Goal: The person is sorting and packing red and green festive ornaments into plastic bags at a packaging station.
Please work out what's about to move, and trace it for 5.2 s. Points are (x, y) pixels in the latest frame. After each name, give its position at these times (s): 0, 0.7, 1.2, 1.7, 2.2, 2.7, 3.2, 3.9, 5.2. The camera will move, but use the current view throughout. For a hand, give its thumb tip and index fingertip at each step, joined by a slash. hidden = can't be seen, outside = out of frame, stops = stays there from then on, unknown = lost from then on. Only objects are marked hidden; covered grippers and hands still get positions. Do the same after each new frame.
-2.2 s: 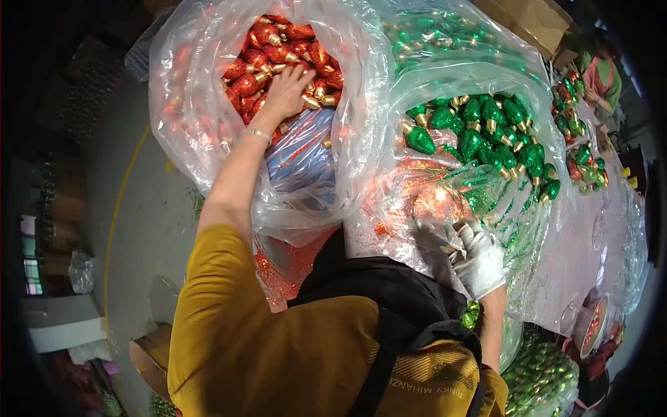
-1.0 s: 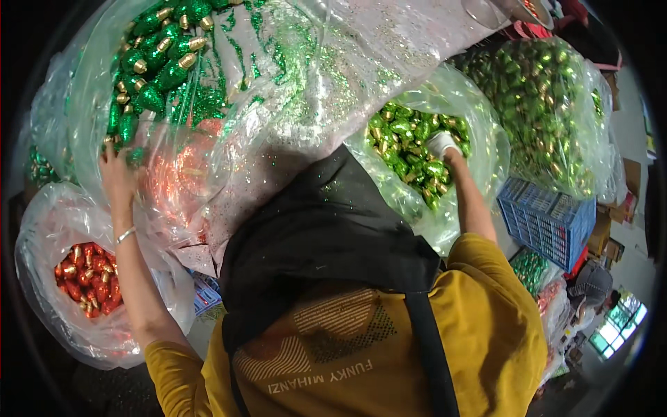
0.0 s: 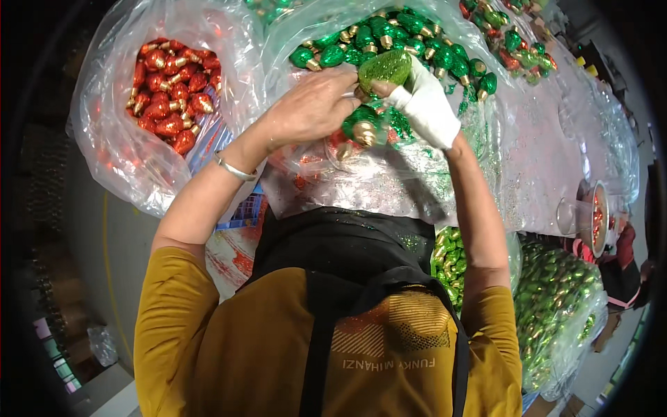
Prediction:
clear plastic tub: (360, 136) (348, 152) (357, 152) (357, 155) (355, 154) (364, 157) (361, 158) (363, 159) (365, 151)
dark green glitter bulb ornament: (362, 123) (341, 148) (339, 152) (348, 154) (348, 149) (355, 146) hidden hidden (374, 155)
lime green glitter bulb ornament: (384, 69) hidden hidden hidden (352, 139) stops
left hand: (358, 102)/(354, 76) (334, 176)/(341, 167) (328, 174)/(336, 166) (323, 178)/(340, 174) (328, 186)/(345, 174) (333, 176)/(348, 162) (327, 175)/(346, 163) (338, 170)/(352, 162) (333, 171)/(347, 159)
right hand: (374, 88)/(378, 64) (372, 150)/(377, 141) (358, 150)/(365, 148) (364, 155)/(360, 152) (382, 188)/(379, 189) (384, 156)/(379, 149) (359, 165)/(360, 161) (363, 164)/(371, 159) (364, 135)/(371, 137)

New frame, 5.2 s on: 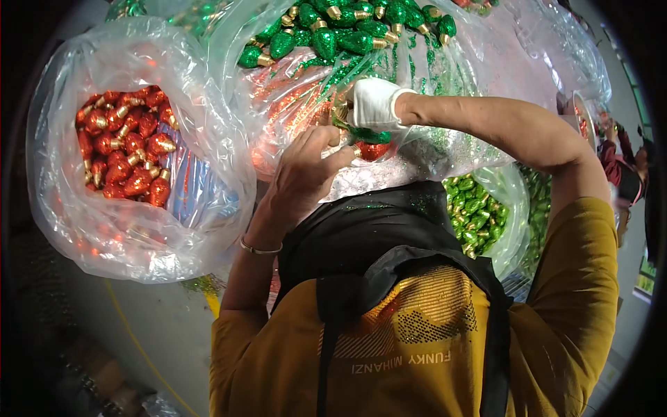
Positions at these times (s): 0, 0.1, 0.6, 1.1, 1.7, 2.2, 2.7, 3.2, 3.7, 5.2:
clear plastic tub: (360, 133) (367, 136) (358, 139) (348, 138) (331, 133) (327, 142) (327, 142) (327, 142) (327, 142) (309, 150)
dark green glitter bulb ornament: (367, 133) (363, 138) (355, 153) (350, 146) (350, 146) (350, 146) (350, 146) (350, 146) hidden hidden
red glitter bulb ornament: hidden hidden hidden hidden hidden hidden (174, 111) (336, 117) hidden (300, 138)
dark green glitter bulb ornament: hidden hidden hidden hidden hidden hidden (362, 39) (385, 107) (369, 95) (313, 142)
lime green glitter bulb ornament: hidden hidden hidden hidden hidden (470, 142) (453, 141) (421, 141) (413, 124) (404, 103)
left hand: (334, 165)/(347, 149) (342, 172)/(358, 157) (341, 171)/(358, 159) (298, 181)/(309, 170) (275, 133)/(269, 123) (169, 141)/(168, 129) (180, 122)/(159, 95) (330, 122)/(334, 100) (343, 139)/(338, 122) (331, 204)/(342, 184)
right hand: (350, 116)/(356, 115) (345, 118)/(351, 121) (346, 139)/(343, 135) (486, 207)/(488, 213) (454, 202)/(451, 204) (476, 120)/(465, 117) (369, 42)/(364, 32) (401, 130)/(386, 85) (381, 115)/(375, 77) (329, 143)/(326, 137)

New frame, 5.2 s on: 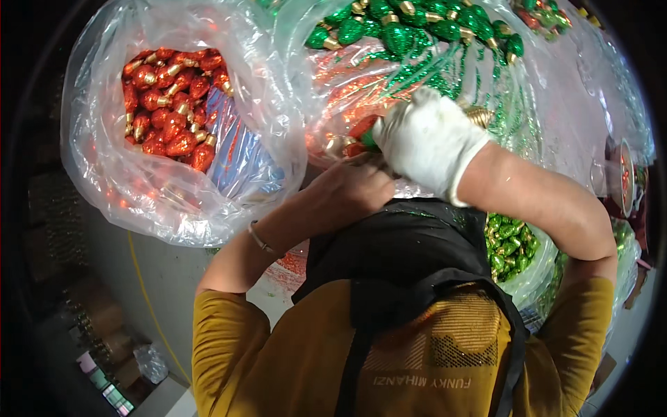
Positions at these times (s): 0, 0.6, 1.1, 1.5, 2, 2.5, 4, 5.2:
clear plastic tub: (365, 144) (367, 152) (384, 149) (372, 143) (369, 128) (372, 132) (379, 133) (380, 136)
red glitter bulb ornament: (360, 133) (360, 133) (370, 137) (379, 141) (389, 145) (391, 146) (395, 150) (383, 154)
dark green glitter bulb ornament: (372, 138) (367, 107) (349, 125) (351, 119) (359, 128) stops
lime green glitter bulb ornament: (469, 118) (445, 124) (428, 128) (416, 131) (361, 73) (368, 90) (384, 105) (403, 131)
left hand: (377, 202)/(391, 185) (383, 193)/(397, 179) (380, 183)/(380, 174) (379, 173)/(378, 166) (375, 178)/(377, 159) (376, 176)/(392, 156) (376, 171)/(388, 156) (363, 117)/(366, 86)
right hand: (389, 142)/(386, 135) (382, 118)/(388, 112) (363, 128)/(375, 118) (373, 130)/(369, 118) (344, 97)/(349, 85) (349, 111)/(352, 100) (413, 124)/(408, 111) (466, 230)/(472, 229)

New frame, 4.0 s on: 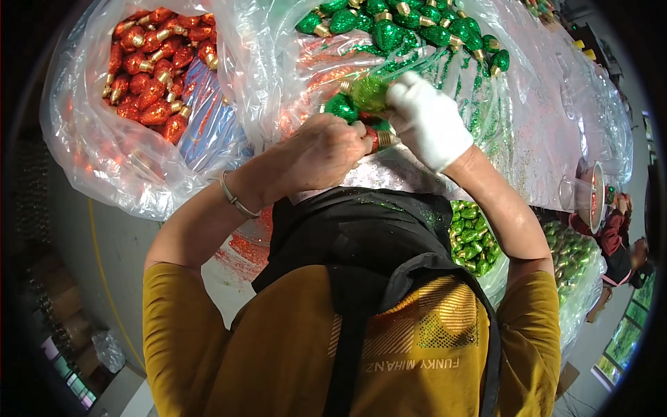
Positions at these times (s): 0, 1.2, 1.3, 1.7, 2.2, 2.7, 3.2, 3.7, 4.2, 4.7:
lime green glitter bulb ornament: (369, 94) (383, 122) (383, 122) (383, 122) (383, 122) (383, 122) hidden hidden hidden hidden
red glitter bulb ornament: hidden hidden hidden hidden (170, 121) (369, 114) (356, 83) (343, 94) (346, 95) (351, 101)
dark green glitter bulb ornament: hidden hidden hidden hidden hidden (438, 81) (390, 96) (384, 82) (369, 78) (373, 90)
lime green glitter bulb ornament: hidden hidden hidden (488, 111) (377, 22) (446, 136) (427, 132) (426, 114) (388, 99) (397, 122)
left hand: (352, 157)/(366, 144) (349, 99)/(357, 70) (256, 69)/(252, 49) (185, 114)/(182, 104) (175, 128)/(164, 109) (366, 118)/(390, 86) (346, 89)/(357, 72) (344, 101)/(348, 82) (350, 103)/(347, 75) (352, 109)/(350, 77)
right hand: (396, 114)/(393, 101) (430, 232)/(435, 231) (450, 235)/(448, 235) (483, 112)/(486, 93) (374, 23)/(390, 14) (463, 92)/(436, 66) (389, 109)/(389, 83) (384, 89)/(388, 61) (374, 88)/(376, 63) (381, 105)/(377, 83)

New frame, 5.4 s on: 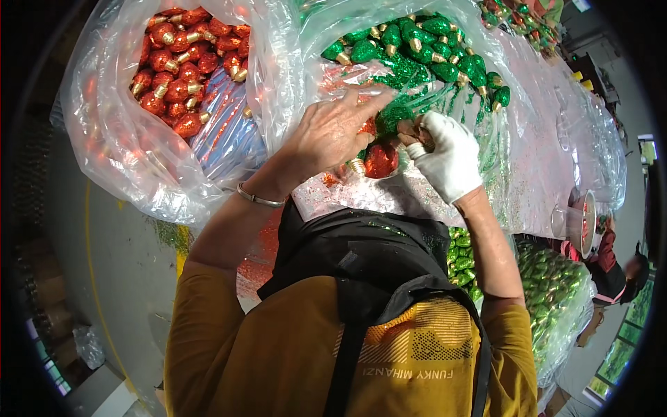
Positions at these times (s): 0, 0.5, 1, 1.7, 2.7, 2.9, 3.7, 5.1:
clear plastic tub: (373, 144) (376, 140) (371, 142) (391, 151) (520, 74) (503, 40) stops
clear plastic tub: hidden hidden hidden (563, 226) (563, 226) (563, 226) (553, 200) (367, 158)
lime green glitter bulb ornament: (422, 141) (406, 138) (388, 135) (398, 163) hidden hidden hidden hidden
left hand: (368, 136)/(379, 101) (375, 133)/(395, 107) (361, 134)/(369, 111) (387, 179)/(409, 136) (210, 96)/(206, 90) (239, 64)/(238, 73) (193, 132)/(184, 110) (375, 43)/(356, 19)
right hand: (411, 135)/(419, 128) (400, 140)/(400, 130) (371, 143)/(376, 125) (402, 179)/(406, 165) (525, 69)/(532, 70) (533, 57)/(541, 55) (574, 190)/(573, 178) (434, 259)/(435, 261)

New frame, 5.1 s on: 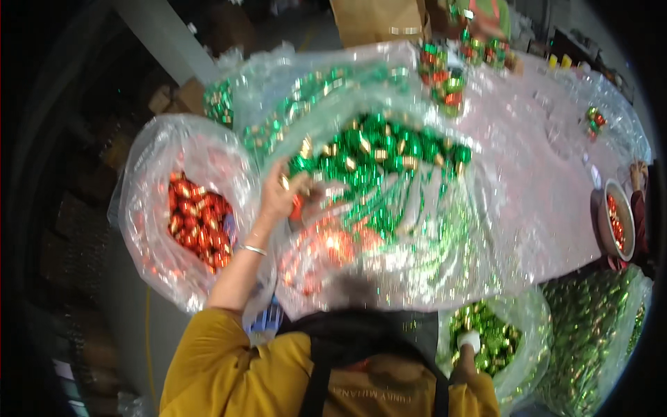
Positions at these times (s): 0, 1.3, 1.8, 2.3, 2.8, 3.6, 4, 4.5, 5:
clear plastic tub: (349, 266) (349, 266) (349, 266) (349, 266) (345, 254) (347, 263) (345, 265) (364, 259) (356, 265)
red glitter bulb ornament: (295, 205) (301, 243) (313, 277) stops
dark green glitter bulb ornament: (301, 164) (359, 220) (358, 232) (361, 224) (378, 244) hidden hidden hidden (372, 254)
lime green glitter bulb ornament: hidden hidden (487, 293) (374, 222) (362, 223) (337, 249) (343, 248) (353, 246) (343, 253)
left hand: (304, 176)/(290, 159) (332, 260)/(320, 218) (312, 259)/(316, 226) (308, 255)/(326, 232) (314, 271)/(316, 261) (301, 273)/(303, 269) (296, 275)/(300, 268) (301, 271)/(311, 264) (217, 262)/(208, 247)
right hand: (463, 335)/(467, 337) (467, 349)/(474, 346) (455, 310)/(470, 279) (330, 264)/(326, 224) (334, 248)/(327, 224) (327, 264)/(328, 263) (345, 272)/(344, 268) (344, 257)/(344, 252) (497, 335)/(502, 334)

